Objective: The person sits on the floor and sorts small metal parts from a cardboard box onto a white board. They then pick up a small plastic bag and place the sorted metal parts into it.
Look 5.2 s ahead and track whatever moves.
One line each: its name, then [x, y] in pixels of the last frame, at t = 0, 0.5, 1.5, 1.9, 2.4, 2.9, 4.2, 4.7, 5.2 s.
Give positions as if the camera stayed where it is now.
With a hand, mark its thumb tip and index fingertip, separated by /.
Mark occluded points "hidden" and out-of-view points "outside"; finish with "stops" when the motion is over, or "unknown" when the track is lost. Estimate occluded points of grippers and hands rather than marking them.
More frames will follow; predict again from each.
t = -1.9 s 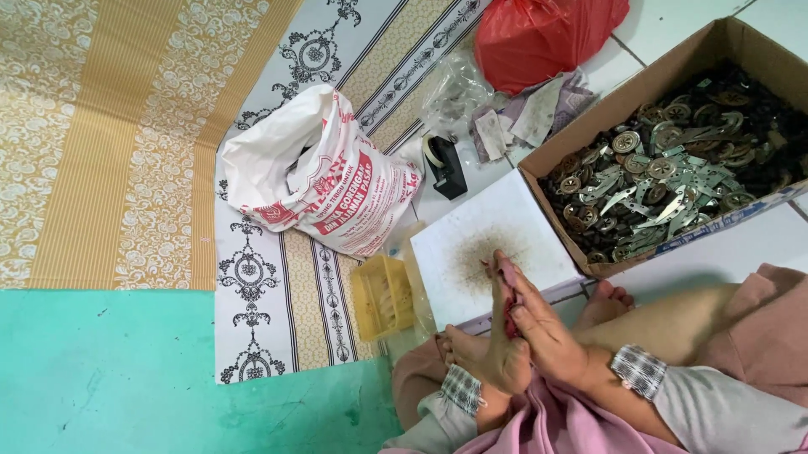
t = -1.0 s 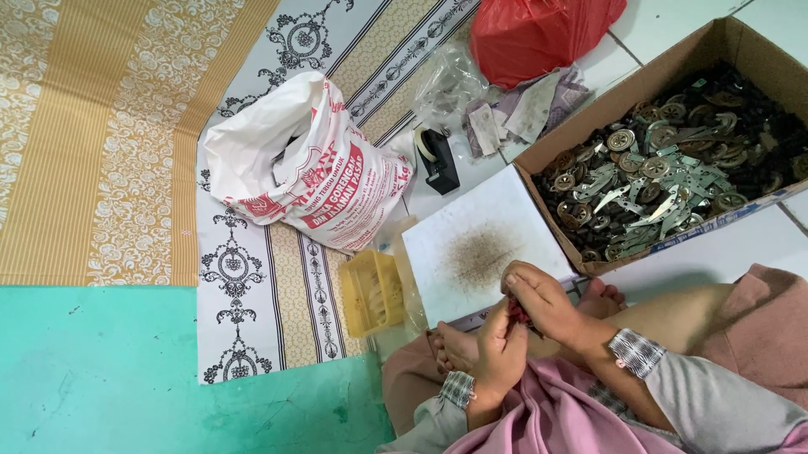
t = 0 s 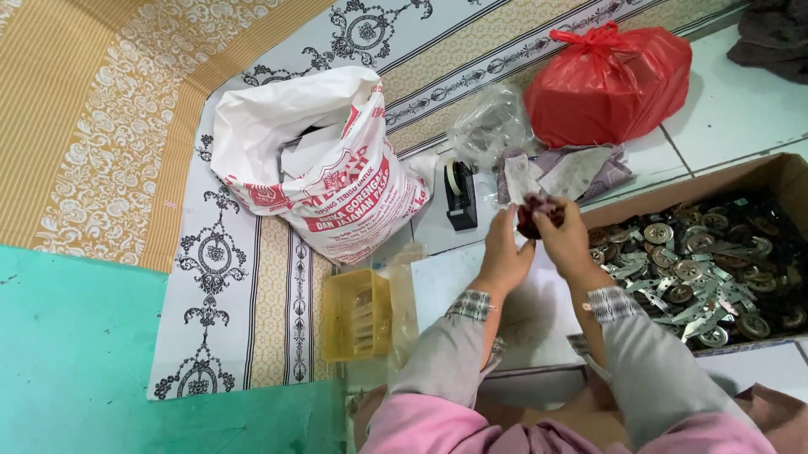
pink and red cloth rag: [538, 214] [539, 184] stops
left hand: [531, 243]/[520, 214] [566, 336]/[568, 307] [616, 365]/[618, 335] [617, 368]/[619, 337] [618, 367]/[617, 335] [615, 369]/[615, 335] [500, 329]/[499, 328] [492, 327]/[488, 323] [518, 342]/[512, 330]
right hand: [537, 216]/[549, 205] [547, 296]/[538, 289] [686, 298]/[681, 301] [689, 297]/[681, 297] [686, 295]/[674, 294] [691, 301]/[681, 302] [521, 330]/[514, 326] [520, 327]/[519, 326] [523, 329]/[523, 327]

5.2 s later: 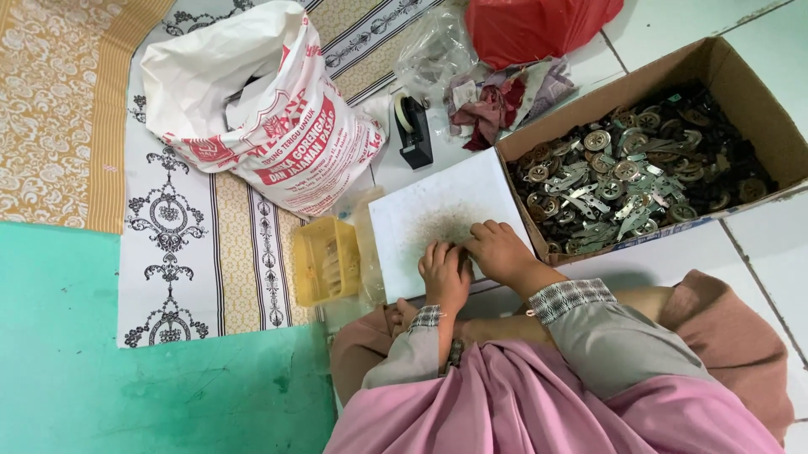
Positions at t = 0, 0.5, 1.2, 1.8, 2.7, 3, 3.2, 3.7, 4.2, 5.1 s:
flat silver metal lever: hidden hidden hidden hidden hidden hidden hidden hidden [557, 208] [454, 237]
left hand: [467, 259]/[462, 249] [557, 229]/[555, 215] [555, 230]/[554, 218] [481, 276]/[469, 246] [525, 257]/[517, 234] [564, 225]/[563, 203] [560, 225]/[560, 207] [559, 223]/[561, 209] [551, 242]/[548, 208] [468, 265]/[459, 241]
right hand: [472, 248]/[473, 246] [576, 195]/[571, 193] [578, 200]/[572, 199] [481, 233]/[472, 225] [522, 226]/[515, 220] [609, 185]/[598, 173] [604, 191]/[588, 185] [610, 191]/[601, 185] [568, 208]/[568, 206] [468, 237]/[466, 233]

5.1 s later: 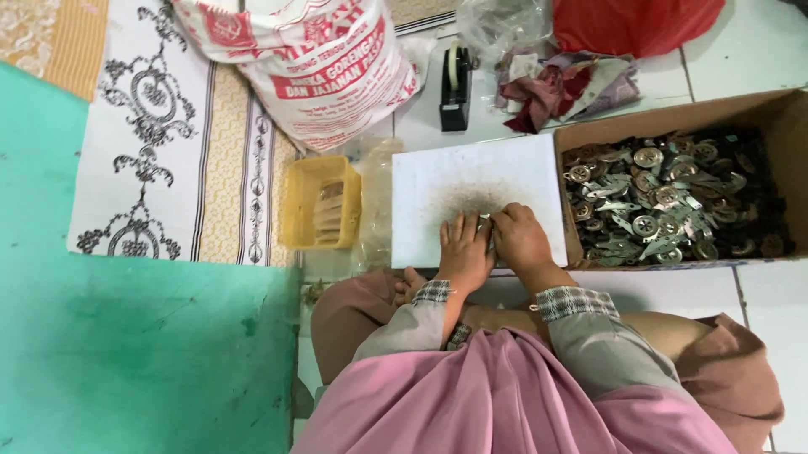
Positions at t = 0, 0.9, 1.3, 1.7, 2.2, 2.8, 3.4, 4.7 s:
flat silver metal lever: hidden hidden hidden [598, 206] [494, 220] stops
left hand: [495, 251]/[490, 224] [605, 237]/[605, 219] [605, 240]/[605, 219] [590, 237]/[600, 213] [500, 269]/[499, 238] [509, 270]/[506, 240] [622, 257]/[629, 235] [624, 255]/[611, 251]
right hand: [498, 222]/[496, 218] [617, 214]/[614, 208] [621, 212]/[616, 208] [611, 214]/[608, 205] [508, 236]/[506, 229] [516, 238]/[514, 233] [674, 227]/[663, 218] [655, 239]/[641, 237]

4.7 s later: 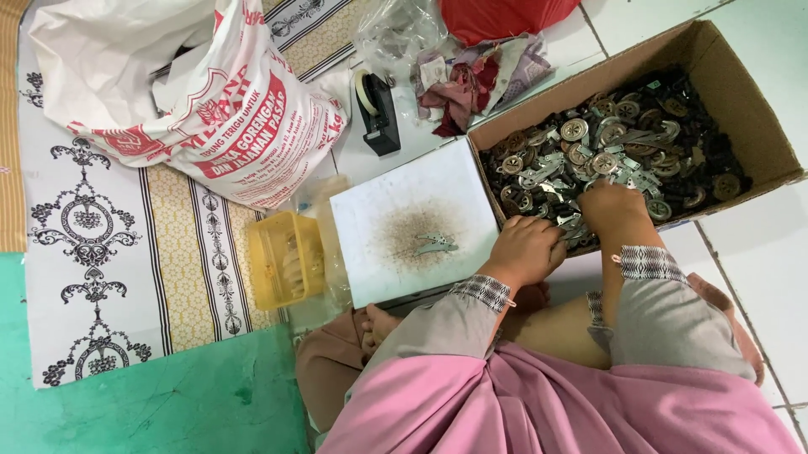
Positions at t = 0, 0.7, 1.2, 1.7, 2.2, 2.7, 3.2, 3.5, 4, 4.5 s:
right hand: [602, 210]/[592, 210] [597, 203]/[579, 205] [595, 202]/[579, 205] [595, 205]/[577, 204] [591, 203]/[569, 201] [589, 207]/[571, 197] [609, 193]/[583, 178] [579, 194]/[574, 187] [561, 198]/[563, 198] [574, 193]/[570, 195]

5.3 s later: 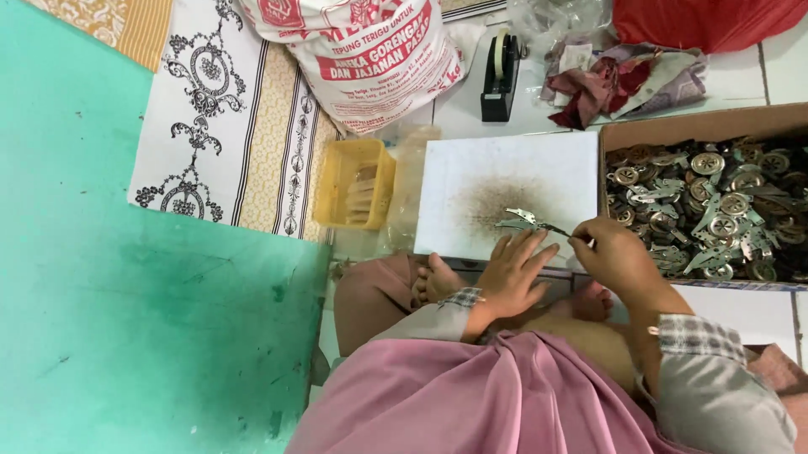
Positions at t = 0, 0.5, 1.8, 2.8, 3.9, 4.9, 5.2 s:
flat silver metal lever: hidden hidden hidden [536, 214] [522, 204] stops
left hand: [549, 282]/[558, 247] [528, 268]/[519, 231] [664, 266]/[665, 250] [529, 216]/[532, 206] [512, 220]/[509, 207] [678, 263]/[679, 255] [673, 262]/[686, 255]
right hand: [576, 240]/[576, 239] [535, 229]/[538, 226] [698, 217]/[709, 206] [551, 220]/[544, 207] [541, 211]/[540, 204] [725, 258]/[703, 248] [715, 255]/[701, 246]

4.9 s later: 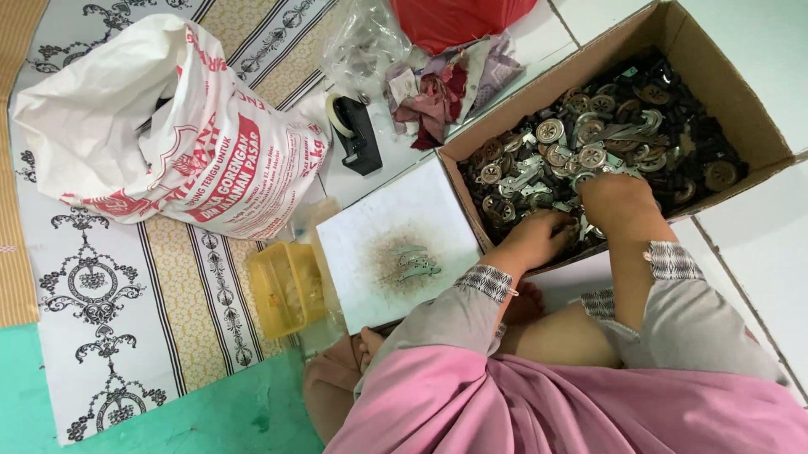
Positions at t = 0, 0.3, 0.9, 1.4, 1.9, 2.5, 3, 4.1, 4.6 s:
flat silver metal lever: hidden hidden [509, 228] [408, 240] [403, 245] [401, 239] stops
flat silver metal lever: hidden hidden hidden hidden hidden hidden hidden [548, 223] [526, 200]
left hand: [572, 232]/[574, 219] [565, 235]/[575, 220] [497, 252]/[497, 229] [406, 257]/[399, 244] [411, 262]/[404, 247] [565, 235]/[570, 219] [560, 234]/[562, 223] [550, 228]/[553, 214] [518, 233]/[521, 207]
right hand: [608, 207]/[591, 202] [600, 208]/[589, 200] [528, 223]/[525, 218] [424, 237]/[420, 230] [423, 244]/[418, 235] [637, 208]/[617, 208] [601, 216]/[574, 221] [585, 212]/[586, 208] [547, 196]/[539, 186]

